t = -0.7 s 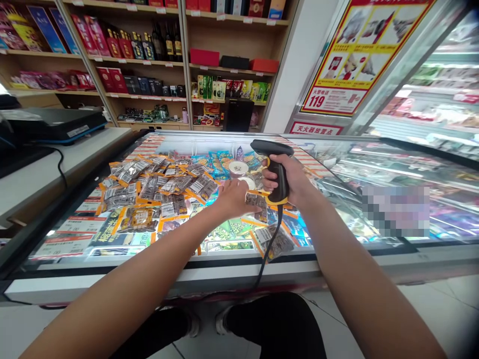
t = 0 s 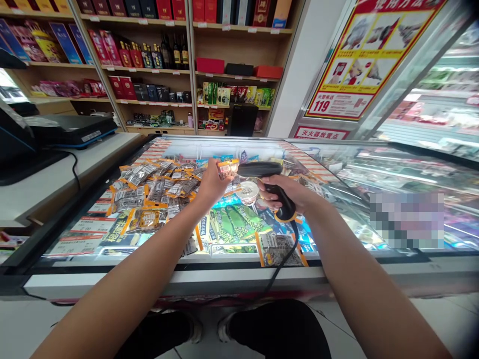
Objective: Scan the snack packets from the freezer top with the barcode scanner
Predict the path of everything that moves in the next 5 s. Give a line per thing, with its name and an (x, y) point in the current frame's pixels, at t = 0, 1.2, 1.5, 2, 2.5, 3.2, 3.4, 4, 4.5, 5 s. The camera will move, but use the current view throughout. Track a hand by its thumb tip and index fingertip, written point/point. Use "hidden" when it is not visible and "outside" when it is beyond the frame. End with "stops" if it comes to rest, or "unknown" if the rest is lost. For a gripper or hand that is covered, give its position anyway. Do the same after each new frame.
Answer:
black corded barcode scanner: (273, 185) (288, 178) (278, 190) (279, 179) (273, 186) (277, 173) (273, 185) (273, 181) (271, 184) (272, 175)
orange-edged clear snack packet: (278, 249) (244, 194) (216, 188) (220, 190) hidden hidden hidden hidden hidden hidden
orange-edged clear snack packet: hidden hidden hidden hidden (251, 191) (233, 168) (216, 163) (202, 172) hidden hidden
left hand: (231, 177)/(222, 166) (237, 198)/(246, 188) (216, 176)/(224, 177) (202, 170)/(207, 172) (245, 199)/(249, 198) (231, 170)/(227, 163) (214, 162)/(210, 154) (202, 162)/(192, 143) (227, 179)/(229, 173) (237, 169)/(235, 166)
right hand: (260, 181)/(266, 190) (281, 175)/(277, 183) (268, 195)/(280, 201) (267, 177)/(270, 186) (264, 179)/(266, 188) (269, 173)/(266, 172) (261, 185)/(264, 189) (263, 176)/(264, 181) (260, 177)/(265, 184) (268, 171)/(259, 169)

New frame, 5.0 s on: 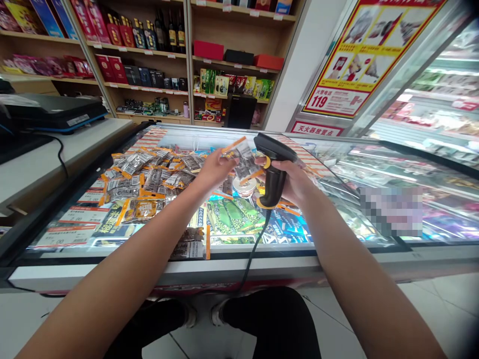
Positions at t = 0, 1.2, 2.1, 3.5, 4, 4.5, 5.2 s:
black corded barcode scanner: (275, 167) (275, 177) (275, 177) (278, 167) (275, 175) (282, 175) (276, 164)
orange-edged clear snack packet: hidden hidden (220, 143) (196, 156) (196, 156) hidden hidden
orange-edged clear snack packet: hidden hidden hidden (252, 170) (235, 160) hidden hidden
left hand: (239, 159)/(236, 157) (227, 165)/(221, 155) (222, 147)/(221, 146) (249, 175)/(246, 178) (234, 164)/(230, 168) (201, 159)/(196, 150) (260, 180)/(254, 181)
right hand: (271, 163)/(261, 160) (268, 169)/(274, 179) (266, 175)/(267, 177) (273, 162)/(269, 158) (263, 174)/(265, 178) (275, 165)/(280, 175) (272, 157)/(264, 161)

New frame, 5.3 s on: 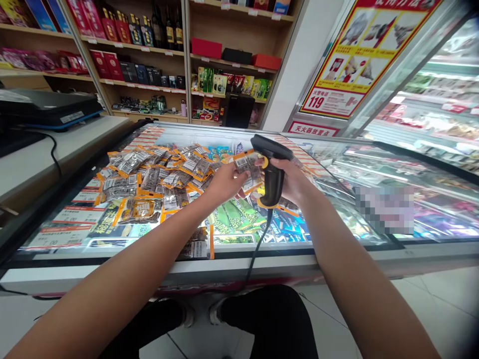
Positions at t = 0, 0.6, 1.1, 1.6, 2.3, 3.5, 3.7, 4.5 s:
black corded barcode scanner: (272, 166) (276, 175) (280, 174) (280, 169) (282, 179) (276, 173) (277, 173) (274, 198)
orange-edged clear snack packet: (249, 169) (235, 156) (229, 153) (228, 153) hidden hidden hidden hidden
orange-edged clear snack packet: hidden hidden hidden hidden hidden (235, 153) (236, 153) (222, 175)
left hand: (251, 172)/(248, 174) (232, 165)/(227, 169) (228, 162)/(221, 166) (227, 160)/(224, 160) (235, 172)/(232, 172) (233, 159)/(234, 162) (234, 159)/(232, 163) (212, 164)/(210, 156)
right hand: (270, 159)/(262, 159) (266, 173)/(266, 176) (272, 172)/(270, 175) (273, 167)/(269, 169) (274, 170)/(280, 175) (268, 169)/(266, 172) (267, 170)/(266, 175) (265, 192)/(266, 198)

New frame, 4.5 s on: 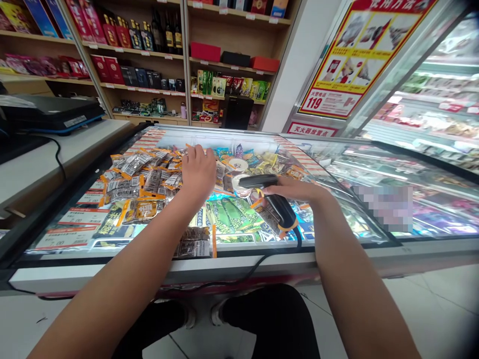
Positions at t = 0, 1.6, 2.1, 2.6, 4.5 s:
black corded barcode scanner: (272, 197) (295, 160) (292, 165) (262, 151) (287, 184)
orange-edged clear snack packet: (268, 214) (221, 177) hidden hidden hidden
orange-edged clear snack packet: hidden hidden hidden (246, 158) (219, 173)
left hand: (212, 166)/(211, 158) (210, 165)/(206, 155) (248, 181)/(248, 178) (237, 168)/(238, 153) (248, 200)/(262, 193)
right hand: (263, 192)/(265, 198) (292, 154)/(285, 161) (285, 159)/(285, 162) (256, 142)/(254, 144) (279, 176)/(277, 177)

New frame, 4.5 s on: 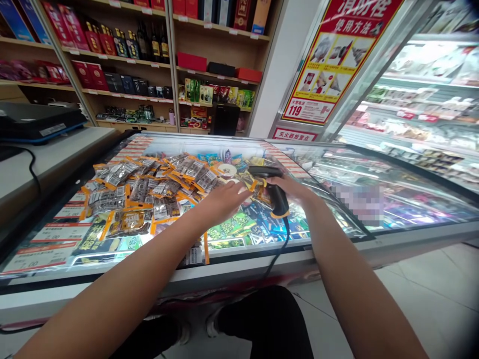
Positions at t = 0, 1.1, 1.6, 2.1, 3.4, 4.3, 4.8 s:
black corded barcode scanner: (272, 187) (270, 187) (292, 168) hidden (266, 184) (246, 191) (250, 211)
orange-edged clear snack packet: (256, 189) (219, 173) (216, 184) hidden hidden hidden hidden
left hand: (237, 205)/(249, 197) (221, 175)/(219, 162) (212, 168)/(213, 161) (205, 160)/(207, 158) (223, 184)/(223, 162) (180, 236)/(186, 227) (156, 214)/(84, 115)
right hand: (264, 180)/(263, 181) (264, 190)/(262, 193) (285, 162)/(277, 169) unknown

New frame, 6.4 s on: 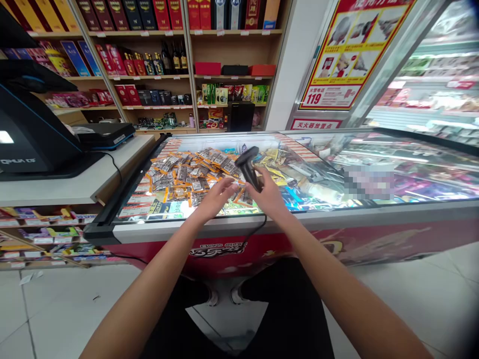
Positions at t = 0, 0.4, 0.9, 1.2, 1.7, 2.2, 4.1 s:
black corded barcode scanner: (249, 168) (211, 150) (218, 162) (225, 168) (223, 166) (219, 162) (224, 170)
orange-edged clear snack packet: hidden hidden (247, 160) (256, 148) (255, 154) hidden (271, 152)
left hand: (237, 184)/(238, 184) (217, 145)/(219, 151) (222, 155)/(223, 163) (227, 158)/(228, 170) (225, 157)/(229, 167) (220, 152)/(227, 161) (228, 161)/(228, 171)
right hand: (245, 183)/(252, 167) (237, 162)/(239, 158) (243, 164)/(245, 163) (260, 145)/(260, 150) (260, 148)/(259, 151) (277, 147)/(277, 146) (239, 176)/(239, 169)

